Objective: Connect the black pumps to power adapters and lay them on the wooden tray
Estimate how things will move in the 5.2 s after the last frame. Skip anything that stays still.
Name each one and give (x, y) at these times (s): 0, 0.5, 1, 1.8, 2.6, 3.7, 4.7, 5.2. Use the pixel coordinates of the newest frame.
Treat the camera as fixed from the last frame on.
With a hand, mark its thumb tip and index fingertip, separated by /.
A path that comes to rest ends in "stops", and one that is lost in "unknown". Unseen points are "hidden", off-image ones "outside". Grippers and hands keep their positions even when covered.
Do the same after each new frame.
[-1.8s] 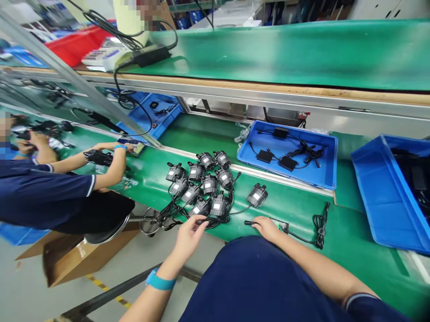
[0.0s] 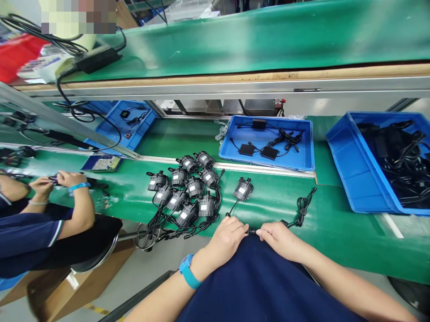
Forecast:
black pump with cable: (243, 189) (243, 189) (243, 189) (243, 189) (241, 192) hidden outside hidden
black power adapter with green circuit board: hidden hidden hidden hidden (257, 230) outside hidden hidden
left hand: (247, 233)/(250, 229) (249, 232)/(250, 230) (253, 236)/(249, 234) (252, 237)/(243, 238) (254, 240)/(236, 200) outside unknown
right hand: (257, 231)/(263, 244) (253, 231)/(256, 236) (249, 236)/(256, 241) (248, 234)/(257, 243) (239, 201)/(239, 212) unknown

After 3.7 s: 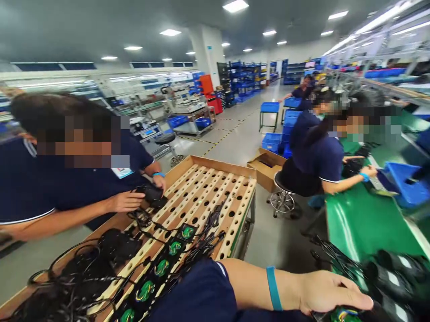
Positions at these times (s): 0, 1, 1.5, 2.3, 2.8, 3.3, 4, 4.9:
black pump with cable: hidden (215, 168) (171, 184) (167, 186) stops
black power adapter with green circuit board: (343, 315) (207, 195) (206, 197) (205, 198) (192, 216) (193, 215) (190, 218) (190, 218)
left hand: (373, 306)/(361, 311) (199, 190)/(210, 198) unknown

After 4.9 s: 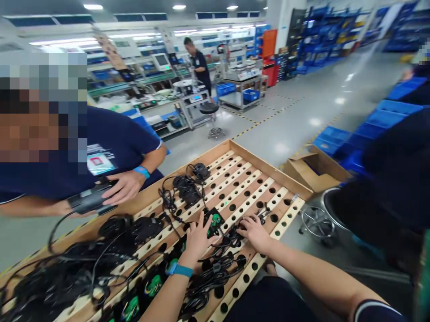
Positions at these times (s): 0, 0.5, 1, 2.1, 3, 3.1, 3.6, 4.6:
right hand: (243, 233)/(236, 231) outside unknown

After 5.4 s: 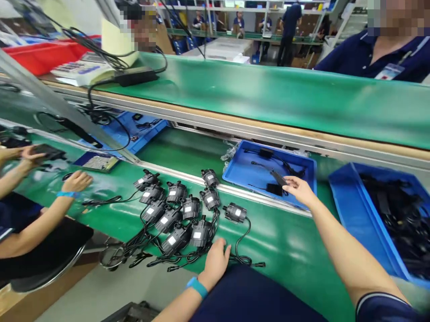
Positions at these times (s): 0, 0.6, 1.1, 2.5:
black power adapter with green circuit board: (279, 178) (308, 258) (307, 246) hidden
left hand: (230, 249)/(230, 251) (263, 281)/(252, 280) (254, 275)/(242, 275) (247, 291)/(250, 292)
right hand: (282, 188)/(283, 180) (318, 245)/(315, 262) (282, 255)/(279, 247) (268, 298)/(262, 297)

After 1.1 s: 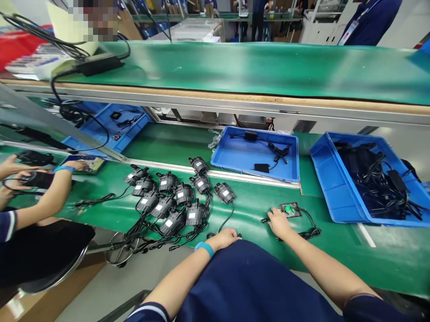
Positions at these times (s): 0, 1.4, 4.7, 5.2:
left hand: (245, 238)/(234, 241) (231, 243)/(235, 243) unknown
right hand: (269, 221)/(267, 215) (248, 243)/(245, 246) unknown

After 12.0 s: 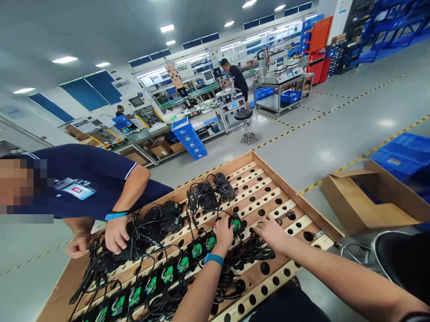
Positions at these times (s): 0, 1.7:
left hand: (231, 226)/(230, 217) outside
right hand: (260, 233)/(260, 236) outside

